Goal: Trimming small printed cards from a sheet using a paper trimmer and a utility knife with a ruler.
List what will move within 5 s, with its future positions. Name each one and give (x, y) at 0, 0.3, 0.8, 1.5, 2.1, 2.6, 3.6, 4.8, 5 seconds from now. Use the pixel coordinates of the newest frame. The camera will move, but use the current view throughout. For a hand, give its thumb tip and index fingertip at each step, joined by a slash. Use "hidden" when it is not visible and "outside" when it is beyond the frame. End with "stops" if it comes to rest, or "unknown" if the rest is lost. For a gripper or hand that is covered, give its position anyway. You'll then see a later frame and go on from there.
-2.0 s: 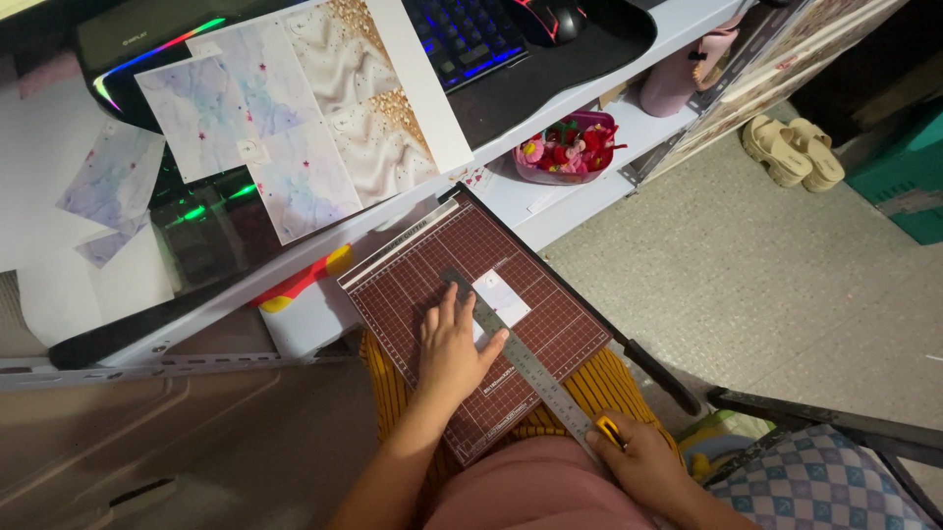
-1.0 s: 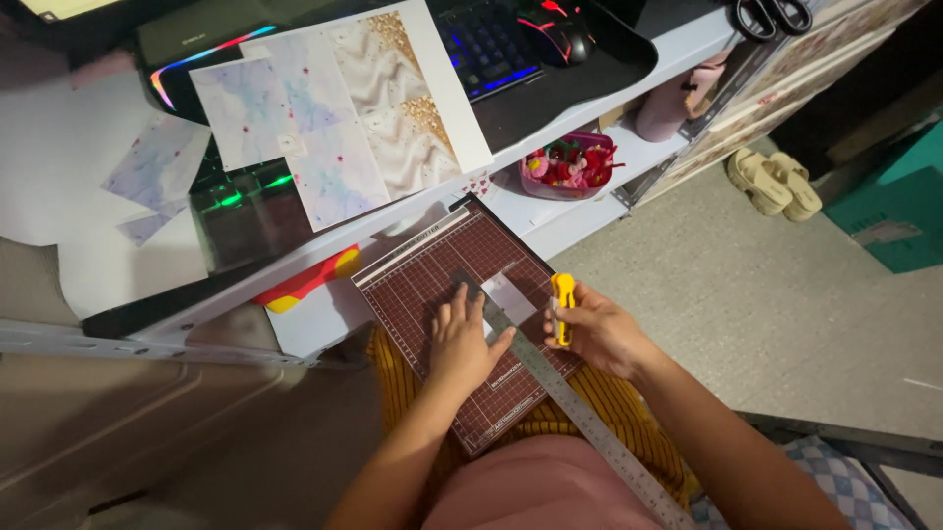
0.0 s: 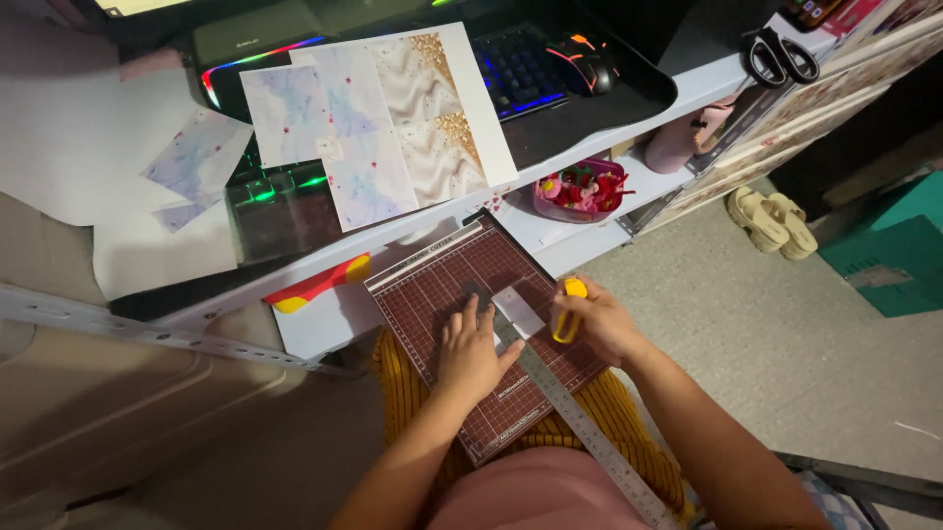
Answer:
yellow utility knife: (569, 311) (559, 325) (557, 324) (522, 323) (517, 314) (560, 329) (571, 295) hidden hidden
steel ruler: (569, 409) (570, 409) (566, 408) (566, 410) (564, 410) (566, 410) (555, 396) (545, 384) (545, 384)
left hand: (524, 346)/(490, 310) (524, 347)/(490, 310) (519, 347)/(503, 323) (510, 339)/(502, 327) (506, 334)/(504, 326) (503, 336)/(503, 334) (504, 338)/(499, 340) stops
right hand: (553, 300)/(553, 292) (547, 313)/(539, 299) (555, 298)/(542, 293) (506, 320)/(499, 302) (510, 309)/(508, 293) (581, 320)/(580, 305) (555, 259)/(552, 260) (543, 107)/(547, 131) (537, 100)/(547, 134)

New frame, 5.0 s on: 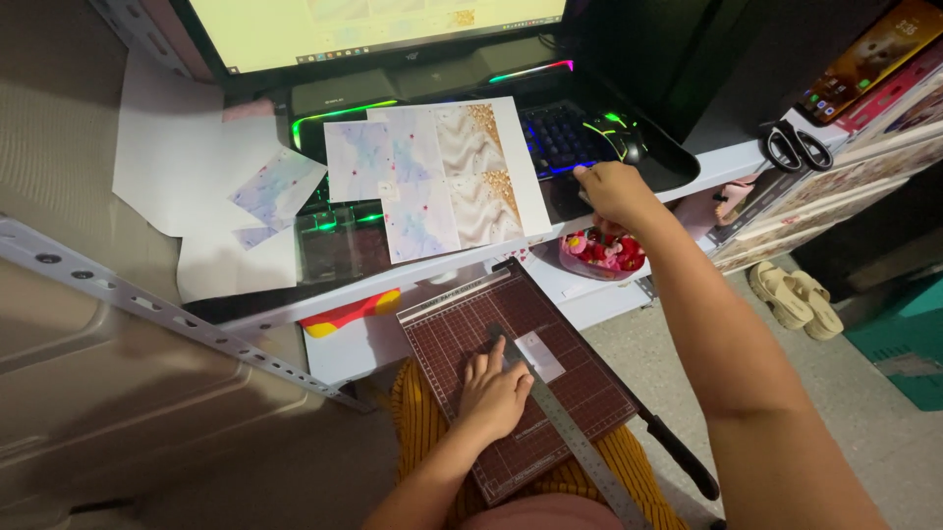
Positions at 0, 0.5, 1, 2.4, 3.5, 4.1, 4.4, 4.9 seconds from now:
yellow utility knife: hidden hidden (621, 389) (591, 467) (587, 466) stops
steel ruler: (569, 431) (570, 432) (583, 450) (575, 444) stops
left hand: (530, 377)/(526, 388) (529, 380)/(523, 386) (545, 395)/(523, 387) (547, 386)/(517, 348) (532, 381)/(515, 348) (530, 381)/(516, 349) (531, 382)/(515, 348) (532, 383)/(509, 343)
right hand: (581, 165)/(587, 195) (592, 152)/(591, 201) (603, 346)/(591, 361) (577, 479)/(584, 444) (577, 480)/(579, 432) stops

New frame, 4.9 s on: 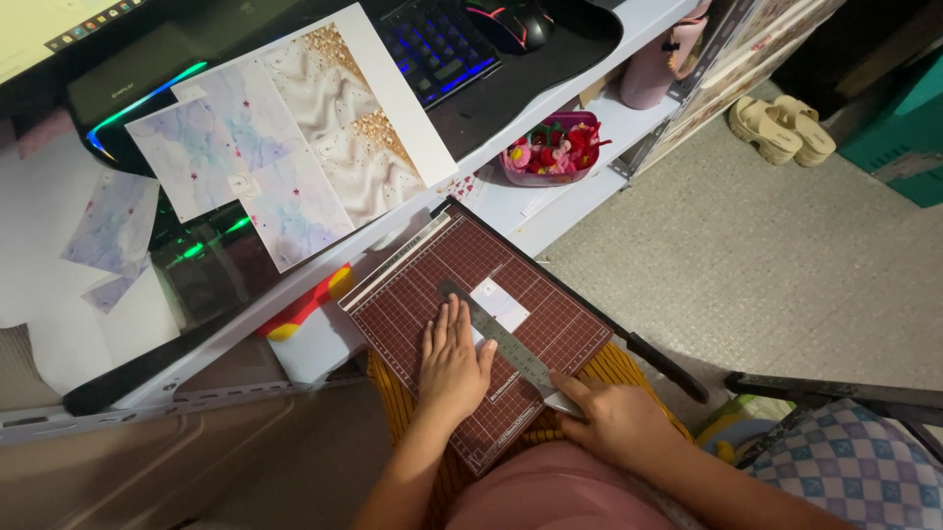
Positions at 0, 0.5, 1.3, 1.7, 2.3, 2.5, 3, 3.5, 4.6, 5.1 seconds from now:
yellow utility knife: (567, 406) (569, 404) (569, 405) (568, 405) (568, 406) (568, 407) (571, 403) (523, 311) stops
steel ruler: (547, 387) (548, 387) (548, 387) (548, 388) (547, 388) (548, 389) (550, 389) (568, 404) stops
right hand: (561, 420)/(553, 374) (561, 423)/(554, 371) (562, 422)/(554, 370) (559, 421)/(553, 372) (559, 421)/(553, 372) (559, 422)/(553, 373) (566, 423)/(554, 368) (520, 318)/(513, 311) (501, 315)/(496, 302) (504, 316)/(506, 314)

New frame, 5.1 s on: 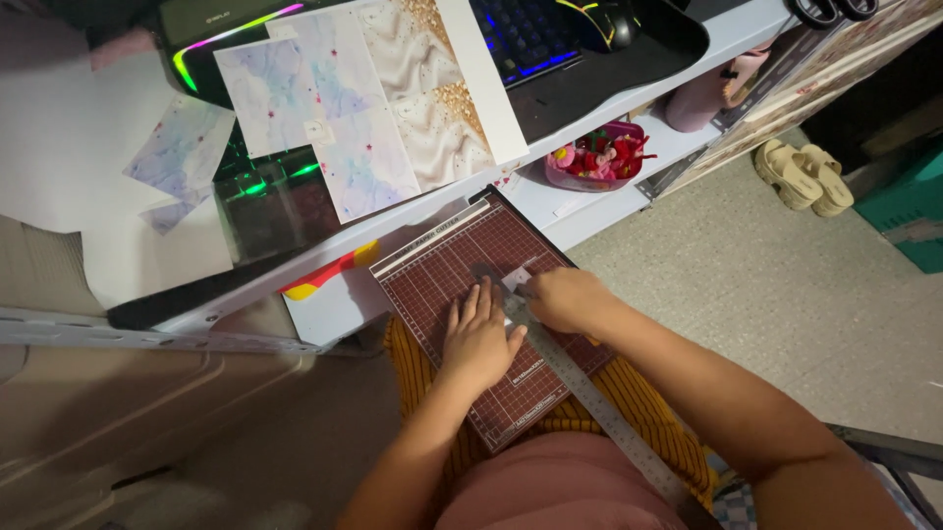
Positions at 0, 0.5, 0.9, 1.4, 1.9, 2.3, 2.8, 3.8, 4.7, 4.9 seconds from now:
yellow utility knife: (556, 309) (564, 311) (566, 315) (571, 321) (581, 334) (584, 346) (590, 338) (570, 325) stops
right hand: (534, 305)/(534, 304) (528, 298)/(532, 303) (531, 300)/(534, 307) (530, 303)/(535, 309) (535, 316)/(545, 318) (542, 322)/(551, 320) (542, 317)/(542, 311) (526, 299)/(531, 299) stops

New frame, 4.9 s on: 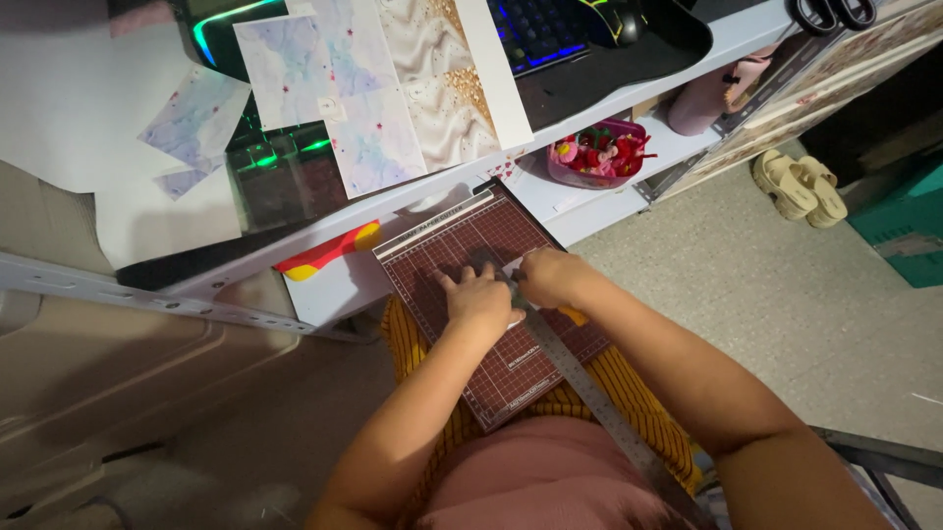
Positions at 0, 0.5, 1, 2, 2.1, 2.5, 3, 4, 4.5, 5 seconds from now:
yellow utility knife: (566, 309) (567, 323) (576, 342) (578, 320) (578, 318) (578, 309) (551, 300) (559, 293) (555, 296) (549, 301)
left hand: (521, 312)/(497, 290) (516, 313)/(497, 290) (506, 310)/(497, 283) (511, 311)/(495, 284) (514, 310)/(495, 283) (521, 313)/(494, 278) (506, 278)/(493, 250) (527, 126)/(543, 122) (520, 240)/(529, 219) (520, 232)/(525, 217)
right hand: (523, 289)/(532, 294) (525, 294)/(534, 297) (534, 306)/(538, 304) (548, 317)/(546, 311) (547, 319)/(546, 313) (565, 282)/(551, 277) (551, 276)/(544, 277) (558, 272)/(555, 271) (554, 278)/(549, 275) (547, 284)/(545, 280)

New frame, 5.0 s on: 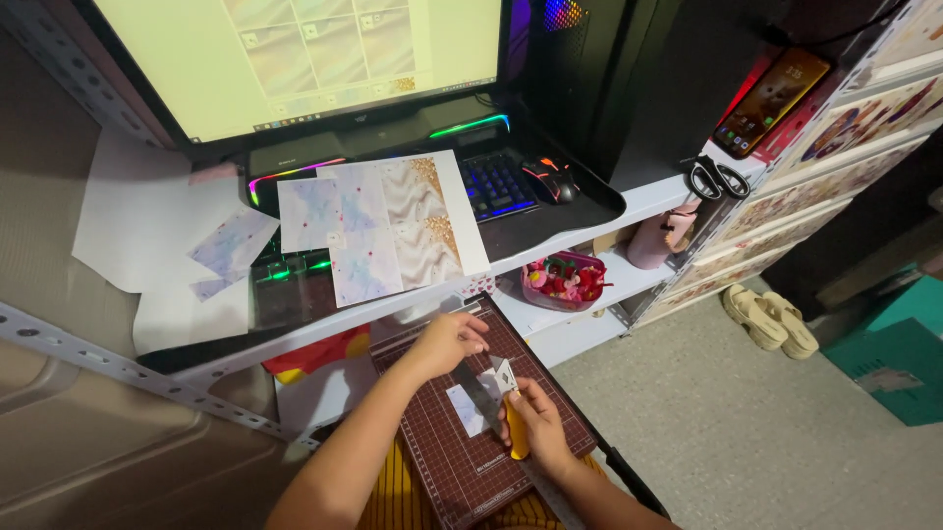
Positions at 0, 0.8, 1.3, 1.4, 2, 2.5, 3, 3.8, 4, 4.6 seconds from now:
yellow utility knife: (513, 412) (513, 412) (529, 402) (539, 413) (537, 448) (582, 422) (552, 317) (541, 322) (466, 365) (495, 237)
steel ruler: (530, 468) (530, 468) (530, 468) (530, 468) (479, 411) (508, 350) (545, 344) (485, 331) (475, 324) (475, 324)
small pastel printed card: (479, 402) (479, 402) (479, 402) (481, 399) (425, 411) (418, 435) (416, 439) (375, 417) (362, 350) (339, 281)
brown gridded paper trimmer: (479, 411) (479, 411) (479, 411) (479, 411) (473, 402) (458, 402) (457, 396) (436, 392) stops
left hand: (481, 345)/(488, 332) (493, 352)/(499, 348) (485, 398)/(453, 348) (481, 410)/(445, 366) (424, 423)/(368, 395) (421, 446)/(368, 409) (421, 444)/(371, 397) (366, 439)/(348, 388) (353, 379)/(320, 322) (351, 312)/(319, 274)
right hand: (511, 395)/(510, 391) (511, 395)/(507, 391) (516, 390)/(517, 392) (513, 409)/(518, 405) (529, 480)/(523, 457) (556, 413)/(552, 401) (541, 303)/(544, 298) (538, 311)/(538, 303) (482, 376)/(471, 374) (503, 253)/(492, 227)

